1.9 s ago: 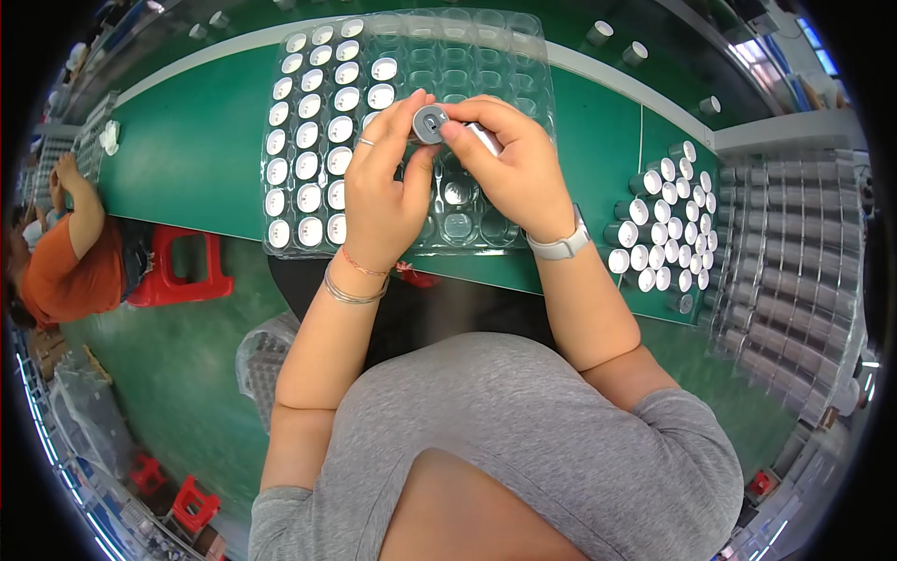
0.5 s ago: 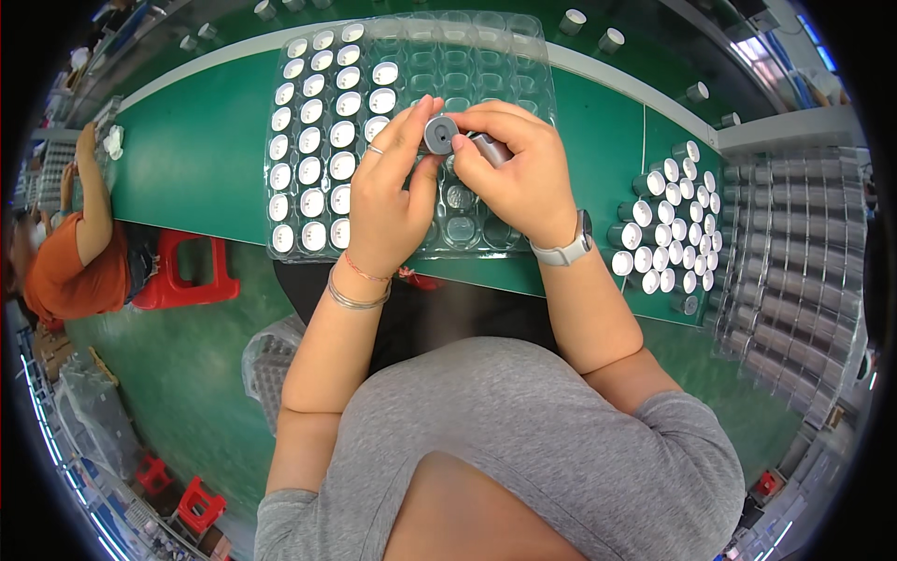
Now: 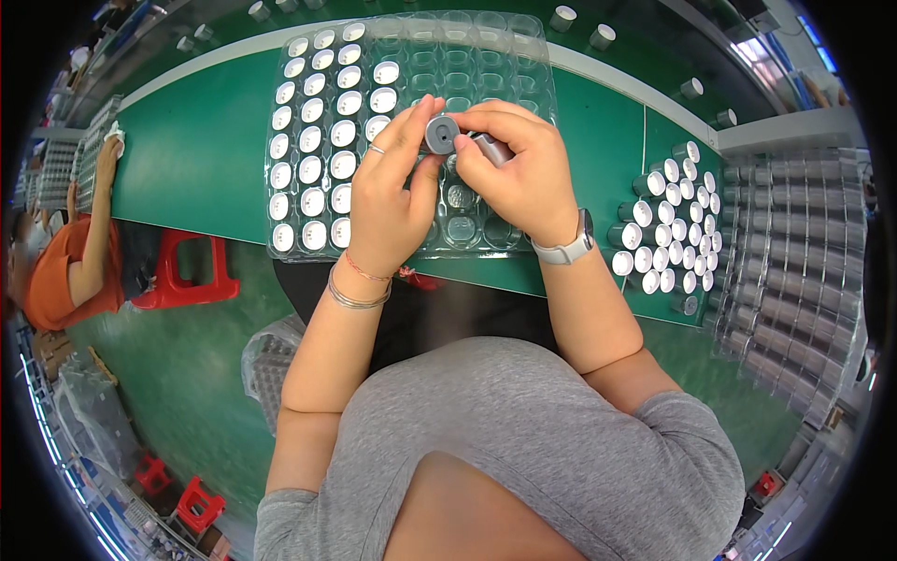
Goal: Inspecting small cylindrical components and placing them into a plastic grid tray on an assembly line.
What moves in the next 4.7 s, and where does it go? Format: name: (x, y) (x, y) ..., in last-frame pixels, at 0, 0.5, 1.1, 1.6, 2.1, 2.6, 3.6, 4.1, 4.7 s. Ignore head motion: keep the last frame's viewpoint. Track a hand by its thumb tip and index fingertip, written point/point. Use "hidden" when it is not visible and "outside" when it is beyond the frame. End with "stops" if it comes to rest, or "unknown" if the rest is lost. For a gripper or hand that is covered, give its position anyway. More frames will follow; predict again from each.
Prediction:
silver cylinder with white cap: (491, 149) (489, 147) (505, 138) hidden hidden hidden (500, 137) (493, 123) (468, 123)
right hand: (463, 144)/(456, 124) (460, 142)/(457, 122) (472, 131)/(465, 120) (457, 153)/(451, 145) (459, 155)/(452, 150) (458, 154)/(450, 147) (470, 142)/(481, 106) (466, 136)/(475, 79) (464, 150)/(485, 54)

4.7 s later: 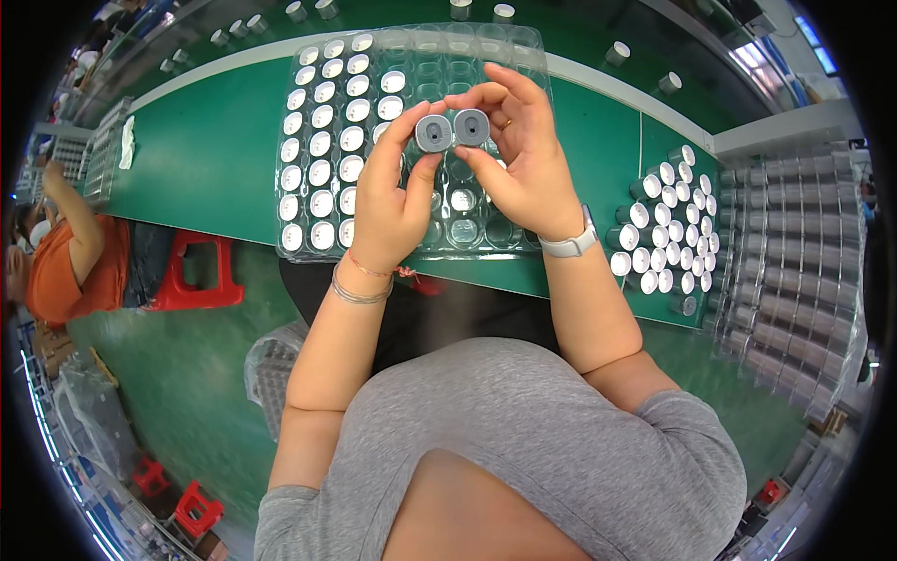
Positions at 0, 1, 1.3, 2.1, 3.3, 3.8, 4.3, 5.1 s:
silver cylinder with white cap: (433, 133) (412, 134) (416, 138) (316, 123) (349, 89) (371, 62) (392, 39) (392, 39)
silver cylinder with white cap: (471, 128) (473, 130) (462, 139) (450, 75) hidden hidden (390, 59) (390, 59)
left hand: (436, 152)/(429, 110) (418, 153)/(391, 106) (422, 159)/(405, 109) (307, 129)/(302, 117) (357, 136)/(333, 108) (440, 174)/(409, 124) (447, 180)/(424, 119) (443, 179)/(426, 129)
right hand: (467, 154)/(486, 64) (458, 153)/(462, 105) (455, 162)/(449, 119) (442, 90)/(458, 60) (362, 81)/(353, 66) (374, 53)/(389, 17) (536, 12)/outside (663, 163)/(667, 137)

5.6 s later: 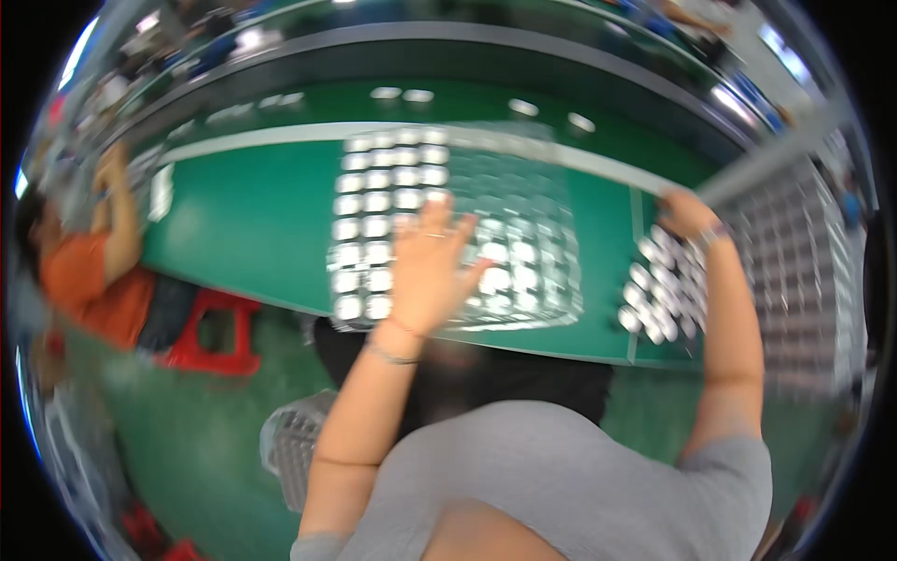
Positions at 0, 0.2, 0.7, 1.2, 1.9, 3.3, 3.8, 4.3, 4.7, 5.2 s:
silver cylinder with white cap: hidden hidden (565, 220) (487, 221) (440, 223) (443, 234) (442, 232) (456, 238) stops
silver cylinder with white cap: hidden hidden (572, 192) (501, 197) (495, 215) (479, 229) (478, 225) (490, 232) stops
left hand: (487, 261)/(469, 217) (497, 264)/(476, 214) (497, 256)/(469, 201) (499, 239)/(481, 207) (435, 227)/(430, 204) (459, 241)/(433, 213) (458, 238)/(432, 211) (469, 251)/(447, 220) stops
right hand: (666, 220)/(664, 206) (667, 206)/(663, 192) (581, 190)/(569, 169) (506, 204)/(499, 179) (493, 226)/(487, 197) (483, 243)/(470, 211) (480, 239)/(467, 208) (492, 249)/(481, 215) stops

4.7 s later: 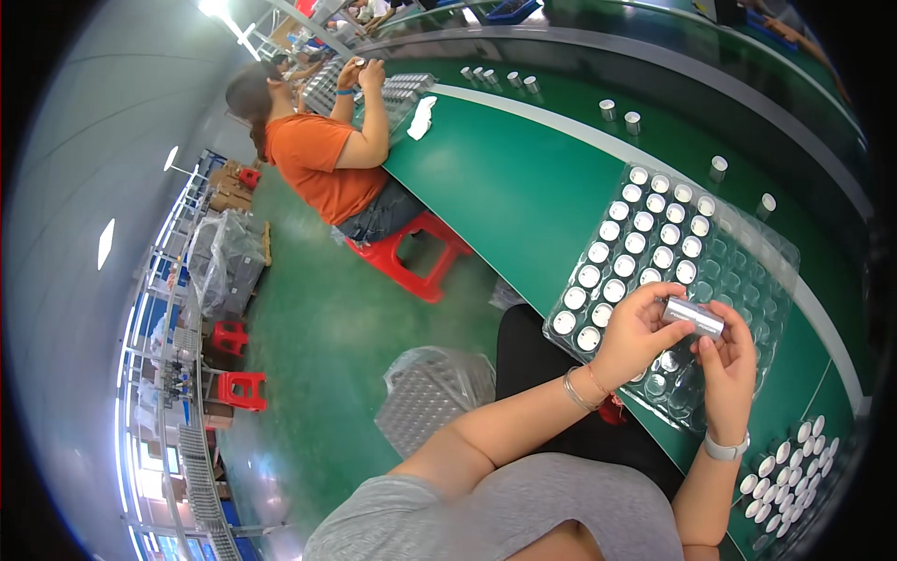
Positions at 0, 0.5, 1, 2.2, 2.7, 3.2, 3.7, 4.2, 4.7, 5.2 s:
silver cylinder with white cap: (709, 324) (709, 325) (707, 322) (707, 325) (707, 326) (698, 334) (725, 318) (740, 320) (732, 316) (730, 313)
left hand: (686, 327)/(682, 288) (686, 328)/(684, 290) (685, 326)/(683, 289) (673, 303)/(682, 291) (671, 302)/(680, 295) (674, 306)/(685, 300) (680, 326)/(681, 282) (681, 329)/(685, 278) (680, 327)/(689, 286) (679, 321)/(685, 281)
right hand: (703, 339)/(711, 306) (702, 338)/(711, 305) (701, 337)/(708, 302) (711, 328)/(706, 305) (709, 328)/(704, 306) (711, 327)/(704, 317) (721, 330)/(731, 299) (739, 332)/(745, 300) (728, 329)/(739, 294) (735, 325)/(737, 295)

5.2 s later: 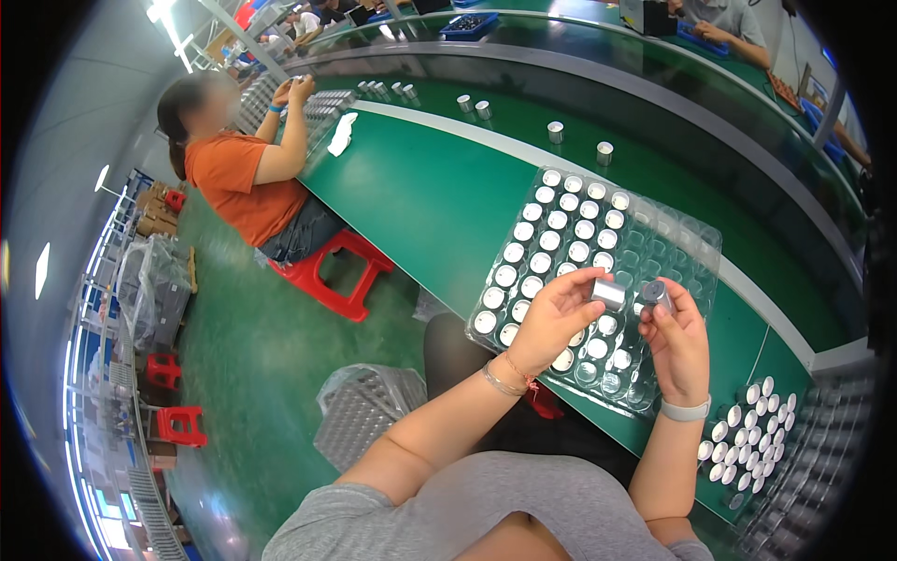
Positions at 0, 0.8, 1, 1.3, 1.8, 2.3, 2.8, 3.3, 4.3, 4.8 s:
silver cylinder with white cap: (608, 295) (608, 293) (602, 287) (607, 295) (607, 294) (602, 294) (601, 297) (601, 297) (574, 270) (612, 311)
silver cylinder with white cap: (653, 296) (650, 299) (640, 299) (634, 308) (634, 306) (635, 302) (626, 299) (628, 297) (587, 370) (587, 370)
left hand: (601, 309)/(604, 271) (598, 305)/(601, 268) (593, 299)/(593, 259) (595, 307)/(598, 264) (596, 308)/(598, 263) (597, 307)/(599, 265) (602, 315)/(603, 273) (606, 319)/(605, 278) (570, 274)/(571, 249) (605, 323)/(613, 281)
right hand: (659, 306)/(659, 279) (639, 311)/(649, 279) (627, 314)/(637, 281) (622, 322)/(631, 288) (622, 320)/(631, 285) (626, 315)/(635, 283) (624, 317)/(627, 281) (628, 314)/(629, 281) (583, 400)/(591, 359) (618, 333)/(634, 290)

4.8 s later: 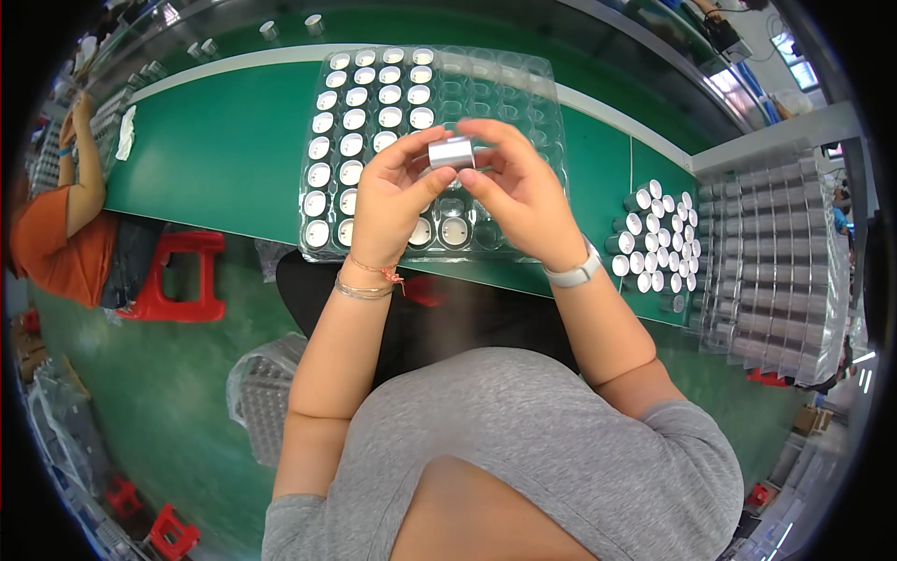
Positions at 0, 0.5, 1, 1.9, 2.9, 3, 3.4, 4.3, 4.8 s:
silver cylinder with white cap: (450, 153) hidden hidden hidden (453, 200) stops
silver cylinder with white cap: (639, 199) (639, 199) (639, 199) (634, 198) (446, 133) (437, 126) (413, 123) (428, 150) (427, 149)
silver cylinder with white cap: (653, 189) (653, 189) (653, 189) hidden (446, 167) (443, 158) (463, 140) (463, 148) (462, 148)
left hand: (447, 172)/(438, 128) (422, 151)/(413, 120) (470, 186)/(462, 135) (509, 238)/(501, 165) (437, 131)/(447, 118) (436, 127)/(438, 112) (413, 124)/(409, 110) (438, 157)/(421, 134) (439, 157)/(422, 134)
right hand: (467, 176)/(466, 125) (450, 229)/(444, 187) (475, 230)/(485, 170) (648, 193)/(653, 187) (472, 156)/(480, 137) (461, 164)/(473, 133) (479, 144)/(477, 118) (483, 148)/(473, 122) (481, 148)/(471, 124)

